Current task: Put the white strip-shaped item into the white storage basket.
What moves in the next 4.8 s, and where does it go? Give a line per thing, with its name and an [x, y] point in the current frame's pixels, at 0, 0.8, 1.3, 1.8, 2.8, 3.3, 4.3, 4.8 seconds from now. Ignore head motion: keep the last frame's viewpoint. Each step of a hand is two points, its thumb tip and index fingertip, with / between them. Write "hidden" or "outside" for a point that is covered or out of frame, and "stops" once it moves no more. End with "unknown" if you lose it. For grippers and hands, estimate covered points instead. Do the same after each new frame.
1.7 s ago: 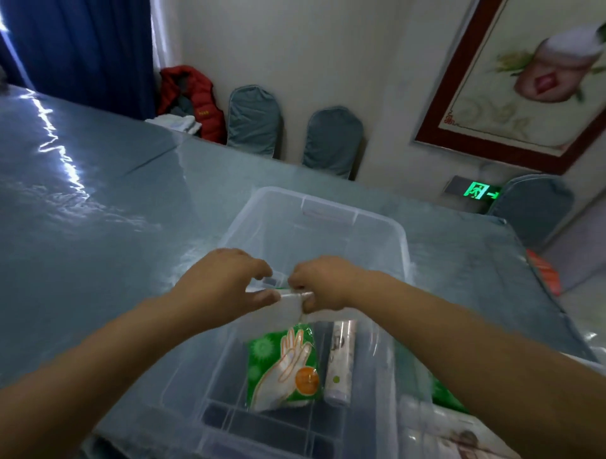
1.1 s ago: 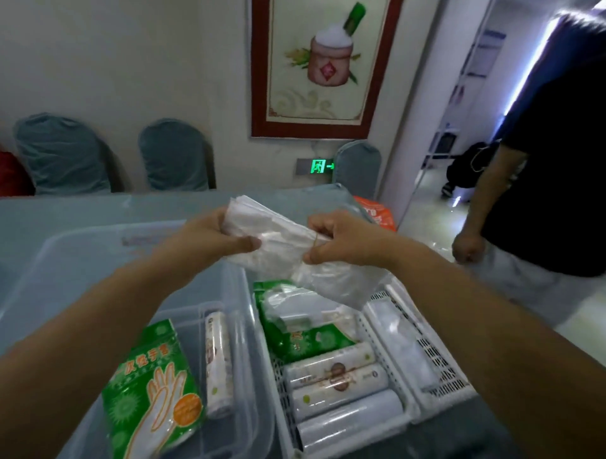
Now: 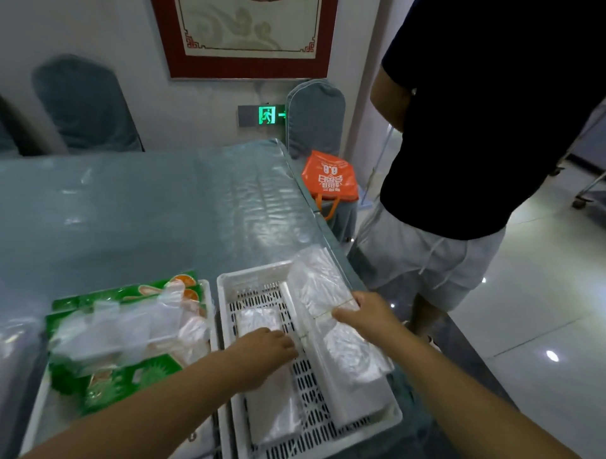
white banded bundle of plastic bags: [333, 314] [324, 318] [326, 331] [326, 331] [322, 325] [322, 332] [321, 332] [318, 314]
shiny folded stack of plastic bags: [268, 374] [254, 371] [266, 378] [267, 383] [276, 367] [275, 361] [273, 355] [244, 353]
left hand: [269, 356]/[299, 347] [259, 348]/[272, 348] [233, 369]/[247, 374] [248, 353]/[262, 356] [287, 428]/[328, 397] [296, 432]/[324, 397] [309, 412]/[312, 376] [94, 321]/[99, 307]
right hand: [330, 312]/[340, 315] [315, 313]/[329, 313] [267, 364]/[281, 364] [280, 378]/[271, 362] [330, 346]/[318, 338] [337, 343]/[325, 335] [317, 352]/[314, 329] [198, 300]/[183, 291]

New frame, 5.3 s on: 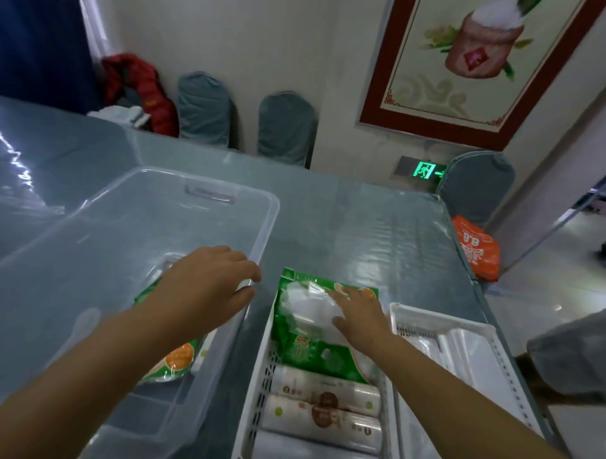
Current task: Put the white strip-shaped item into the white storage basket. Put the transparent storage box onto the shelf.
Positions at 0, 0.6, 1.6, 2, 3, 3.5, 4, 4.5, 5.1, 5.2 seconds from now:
loose translucent plastic bags: [322, 312] [319, 340] [331, 342] [330, 349] stops
transparent storage box: [128, 298] [128, 298] [128, 298] [128, 298] [128, 298] [128, 298] [128, 298] [154, 308] [303, 335] [371, 382]
left hand: [260, 283]/[266, 273] [318, 291]/[322, 276] [305, 310]/[288, 277] [340, 294]/[346, 279] [324, 288]/[324, 265] [316, 231]/[316, 214] [129, 250]/[145, 229] outside/[9, 232] [135, 219]/[148, 193] [225, 257]/[239, 225]
right hand: [334, 316]/[328, 286] [335, 354]/[326, 324] [376, 318]/[368, 311] [384, 289]/[377, 284] [389, 288]/[378, 279] [369, 261]/[357, 257] [243, 276]/[244, 267] [205, 331]/[209, 316] outside outside

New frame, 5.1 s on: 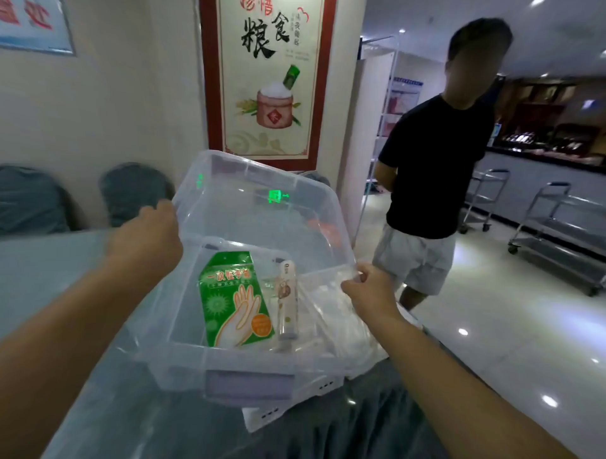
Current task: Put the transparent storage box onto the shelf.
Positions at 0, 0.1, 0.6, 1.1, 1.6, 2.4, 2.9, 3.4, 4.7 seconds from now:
transparent storage box: [258, 279] [296, 278] [501, 320] [564, 338] [562, 327] [540, 277] [500, 246] [478, 227] [428, 187]
left hand: [163, 231]/[162, 218] [221, 226]/[219, 214] [460, 261]/[453, 255] [524, 272]/[520, 270] [520, 266]/[515, 263] [519, 244]/[513, 242] [484, 221]/[479, 220] [466, 206]/[462, 205] [421, 173]/[418, 173]
right hand: [346, 286]/[342, 278] [390, 289]/[388, 278] outside outside outside [595, 269]/[598, 268] [542, 236]/[544, 235] [510, 214]/[512, 213] [448, 178]/[448, 176]

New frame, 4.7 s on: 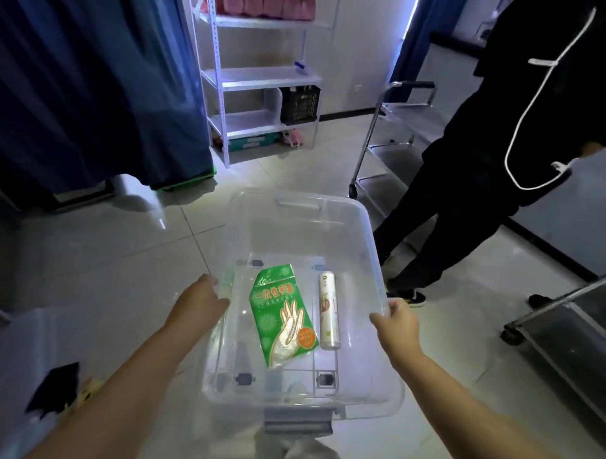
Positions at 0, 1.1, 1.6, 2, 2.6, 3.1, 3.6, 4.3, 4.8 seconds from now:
transparent storage box: [298, 308] [273, 117] [279, 98] [271, 90] [258, 99] [253, 107] stops
transparent box lid: [248, 114] [248, 114] [248, 114] [248, 114] [248, 114] [248, 114] [248, 114] [279, 110] [277, 108]
left hand: [225, 301]/[217, 286] [238, 114]/[232, 111] [252, 95]/[247, 95] [247, 88]/[243, 90] [239, 98]/[236, 100] [236, 107]/[233, 109] stops
right hand: [373, 317]/[377, 309] [307, 119]/[309, 115] [306, 99]/[307, 96] [295, 90]/[295, 87] [279, 99]/[279, 99] [272, 106]/[272, 105] [268, 106]/[270, 105] [276, 90]/[276, 94] [275, 94]/[275, 93]

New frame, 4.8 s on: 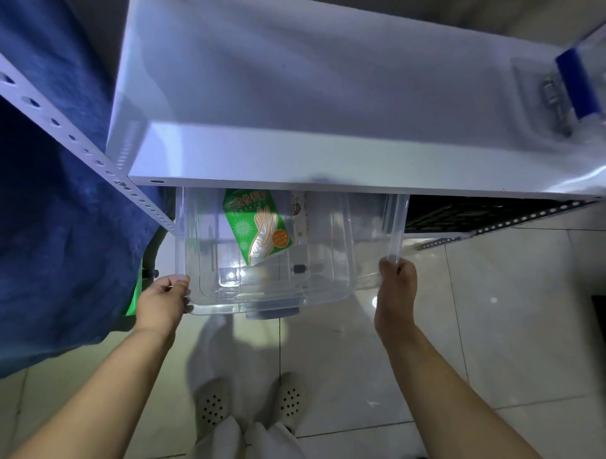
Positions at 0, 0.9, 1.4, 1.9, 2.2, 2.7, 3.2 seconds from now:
transparent storage box: [267, 241] [259, 248] [250, 254] [250, 254] [254, 254] [256, 253] [264, 214]
transparent box lid: [377, 237] [351, 248] [324, 251] [286, 247] [280, 244] [262, 244] [265, 208]
left hand: [184, 277]/[188, 277] [168, 283]/[173, 280] [168, 289]/[176, 290] [163, 294]/[172, 302] [190, 298]/[172, 297] [177, 297]/[167, 310] [201, 223]/[195, 226]
right hand: [383, 262]/[386, 273] [343, 267]/[348, 255] [239, 281]/[272, 249] [199, 285]/[204, 262] [337, 294]/[360, 278] [335, 286]/[334, 292] [331, 225]/[335, 212]

